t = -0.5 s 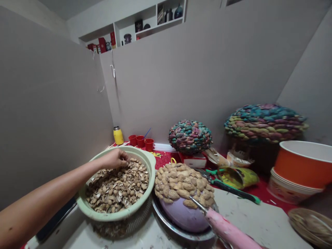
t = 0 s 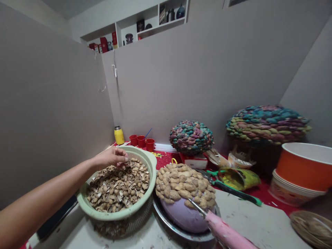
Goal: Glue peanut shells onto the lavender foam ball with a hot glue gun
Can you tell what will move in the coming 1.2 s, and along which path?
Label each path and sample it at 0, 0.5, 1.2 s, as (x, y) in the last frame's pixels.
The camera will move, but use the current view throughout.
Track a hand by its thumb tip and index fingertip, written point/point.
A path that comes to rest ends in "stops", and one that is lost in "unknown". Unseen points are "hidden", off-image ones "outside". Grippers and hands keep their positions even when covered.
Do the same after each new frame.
peanut shell: hidden (187, 231) outside
left hand: (131, 160)/(128, 161) (193, 241)/(182, 221) outside

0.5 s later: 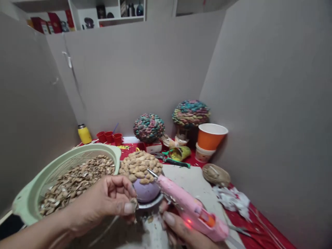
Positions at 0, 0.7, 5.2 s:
pink hot glue gun: (188, 206) (184, 202) (193, 199)
peanut shell: (134, 204) (160, 213) (115, 181)
left hand: (135, 209)/(133, 198) (157, 212)/(157, 207) (114, 179)/(115, 179)
right hand: (165, 213)/(158, 210) (165, 210)/(166, 214) (168, 198)/(168, 208)

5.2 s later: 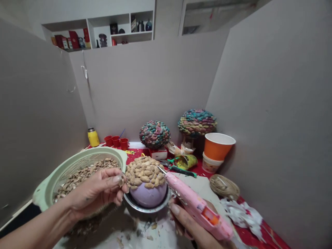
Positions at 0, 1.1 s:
peanut shell: (123, 180) (137, 203)
left hand: (123, 178)/(123, 178) (139, 197)/(138, 194)

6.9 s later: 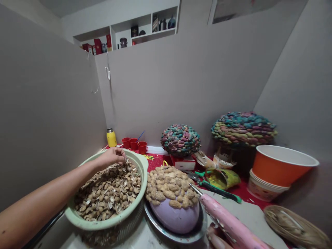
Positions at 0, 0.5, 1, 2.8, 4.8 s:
pink hot glue gun: hidden hidden outside (285, 247) outside
peanut shell: hidden (128, 158) (162, 198) outside outside
left hand: (129, 157)/(130, 157) (130, 160)/(130, 156) (162, 198)/(154, 186) outside/(205, 246) outside

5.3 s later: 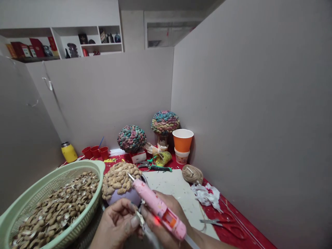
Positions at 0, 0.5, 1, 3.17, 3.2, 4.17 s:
pink hot glue gun: (157, 207) (164, 171) (155, 169) (159, 176) (159, 176) hidden
peanut shell: (140, 219) (141, 222) (106, 186) (111, 191) (111, 191) (110, 195)
left hand: (139, 219)/(136, 216) (138, 217)/(132, 213) (109, 181)/(103, 179) (114, 196)/(114, 190) (114, 196)/(114, 190) (111, 203)/(113, 192)
right hand: (139, 210)/(148, 214) (152, 172)/(149, 173) (147, 168)/(144, 165) unknown

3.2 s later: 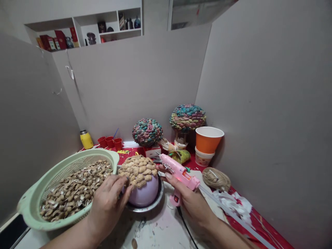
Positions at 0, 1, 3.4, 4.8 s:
left hand: (128, 186)/(128, 181) (126, 192)/(128, 182) (125, 195)/(123, 186) (138, 187)/(148, 184)

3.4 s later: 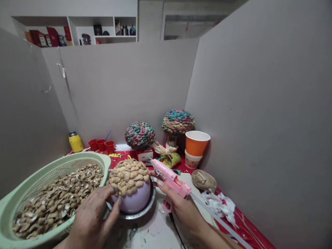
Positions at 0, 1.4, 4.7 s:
left hand: (116, 201)/(114, 191) (130, 192)/(140, 189) (132, 183)/(135, 190)

